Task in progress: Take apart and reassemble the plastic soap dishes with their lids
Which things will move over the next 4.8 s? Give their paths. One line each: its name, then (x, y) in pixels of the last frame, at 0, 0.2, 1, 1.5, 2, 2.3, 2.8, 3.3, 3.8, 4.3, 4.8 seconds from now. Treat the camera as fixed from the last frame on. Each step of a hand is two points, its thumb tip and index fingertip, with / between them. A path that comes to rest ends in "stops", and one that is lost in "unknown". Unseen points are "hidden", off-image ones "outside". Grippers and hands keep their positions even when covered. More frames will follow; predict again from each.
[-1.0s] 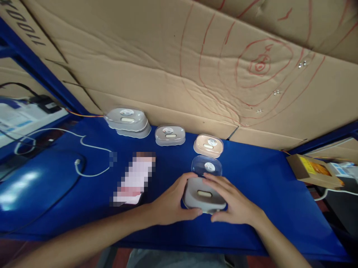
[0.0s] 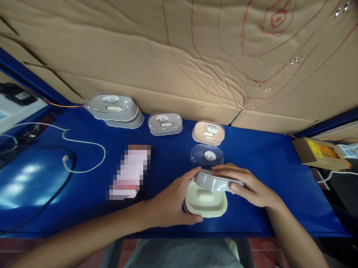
grey slotted soap dish insert: (218, 181) (225, 182) (203, 176) (203, 174) (203, 174) (203, 174) (203, 174) (202, 177) (204, 185) (199, 184) (198, 184)
cream soap dish base: (206, 199) (204, 202) (204, 220) (204, 215) (198, 218) (207, 227) (206, 202) (200, 230) (194, 195) (196, 187) (195, 186)
left hand: (201, 223)/(200, 169) (197, 223)/(204, 177) (194, 242)/(205, 221) (195, 212)/(196, 209) (179, 178)/(172, 200) (185, 177)/(190, 193) (190, 178)/(214, 195) (204, 219)/(209, 212) (188, 169)/(203, 181) (186, 168)/(197, 172) (187, 172)/(195, 173)
right hand: (228, 189)/(213, 176) (233, 191)/(224, 170) (207, 195)/(201, 178) (212, 198)/(209, 198) (199, 245)/(186, 229) (212, 261)/(205, 254) (216, 214)/(202, 194) (207, 198)/(202, 184) (209, 206)/(205, 195) (201, 211)/(196, 195) (204, 209)/(195, 199)

